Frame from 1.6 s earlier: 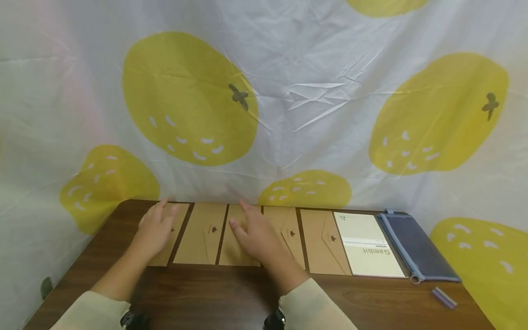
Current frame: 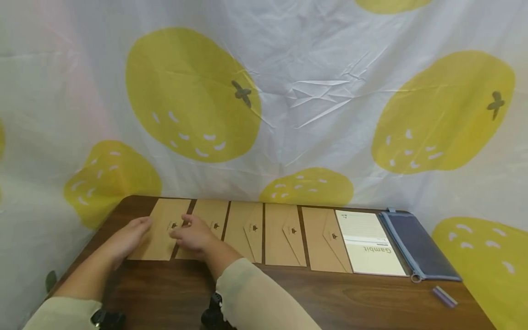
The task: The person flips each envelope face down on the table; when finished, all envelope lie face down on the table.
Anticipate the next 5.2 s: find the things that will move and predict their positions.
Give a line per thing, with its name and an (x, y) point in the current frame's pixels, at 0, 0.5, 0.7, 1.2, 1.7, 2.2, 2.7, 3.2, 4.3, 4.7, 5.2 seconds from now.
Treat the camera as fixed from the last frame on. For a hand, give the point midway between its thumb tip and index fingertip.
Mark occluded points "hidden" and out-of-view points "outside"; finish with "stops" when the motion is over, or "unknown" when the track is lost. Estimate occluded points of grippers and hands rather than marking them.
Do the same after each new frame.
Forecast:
brown paper envelope: (161, 228) (161, 227) (164, 225) (167, 219) (167, 216) (164, 219) (161, 223) stops
left hand: (160, 214) (170, 220) (175, 220) (179, 216) (173, 210) (160, 205) (148, 215) (150, 222) (196, 215) (199, 218) (201, 219)
right hand: (184, 220) (184, 223) (183, 223) (178, 221) (172, 218) (174, 224) (185, 223) (187, 223) (230, 214) stops

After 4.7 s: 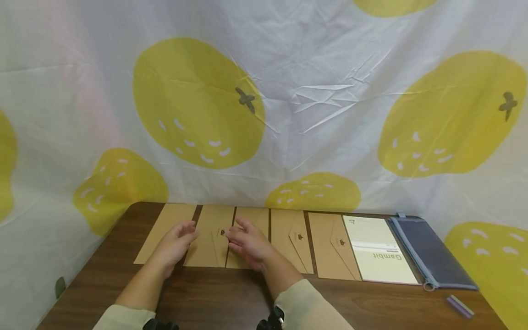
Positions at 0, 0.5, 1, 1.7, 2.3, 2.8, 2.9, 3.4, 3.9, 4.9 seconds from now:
left hand: (204, 224) (207, 224) (216, 226) (217, 219) (203, 215) (195, 223) (196, 225) (202, 227) (206, 216) (243, 217)
right hand: (237, 222) (237, 224) (224, 226) (214, 230) (222, 231) (229, 229) (231, 228) unknown

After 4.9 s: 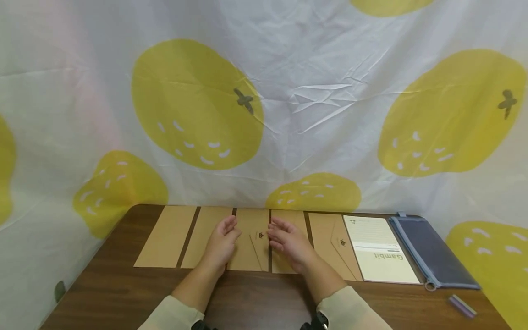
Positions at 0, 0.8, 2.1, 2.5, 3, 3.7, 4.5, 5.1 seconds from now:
left hand: (243, 218) (243, 223) (259, 222) (264, 217) (259, 215) (243, 215) (239, 223) (254, 220)
right hand: (274, 221) (275, 223) (265, 221) (264, 219) (260, 223) (270, 226) (274, 224) (286, 219)

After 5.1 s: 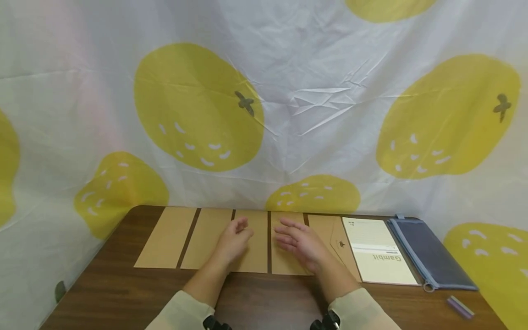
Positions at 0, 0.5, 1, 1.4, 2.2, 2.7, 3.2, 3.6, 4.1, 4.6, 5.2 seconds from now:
left hand: (253, 221) (276, 220) (283, 224) (285, 225) (293, 228) (297, 227) (295, 223) (290, 220) (279, 225) (280, 228) (303, 232)
right hand: (285, 221) (311, 223) (315, 224) (315, 225) (306, 227) (300, 225) (295, 230) (300, 229) (310, 226) (313, 225) (338, 219)

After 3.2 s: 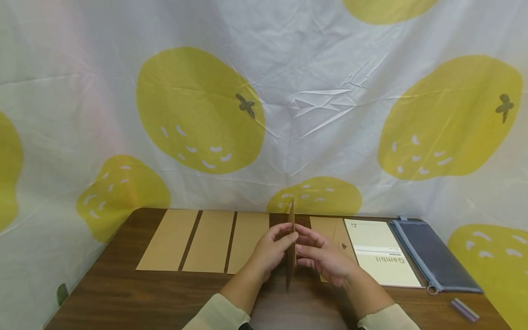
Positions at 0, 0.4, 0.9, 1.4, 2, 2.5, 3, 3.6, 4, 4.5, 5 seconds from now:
left hand: (297, 225) (292, 222) (280, 227) (282, 230) (305, 234) (325, 236) (325, 237) (327, 239) stops
right hand: (297, 232) (302, 231) (312, 228) (315, 227) (340, 221) (355, 227) (354, 228) (352, 228) (354, 227) (352, 227) (357, 228)

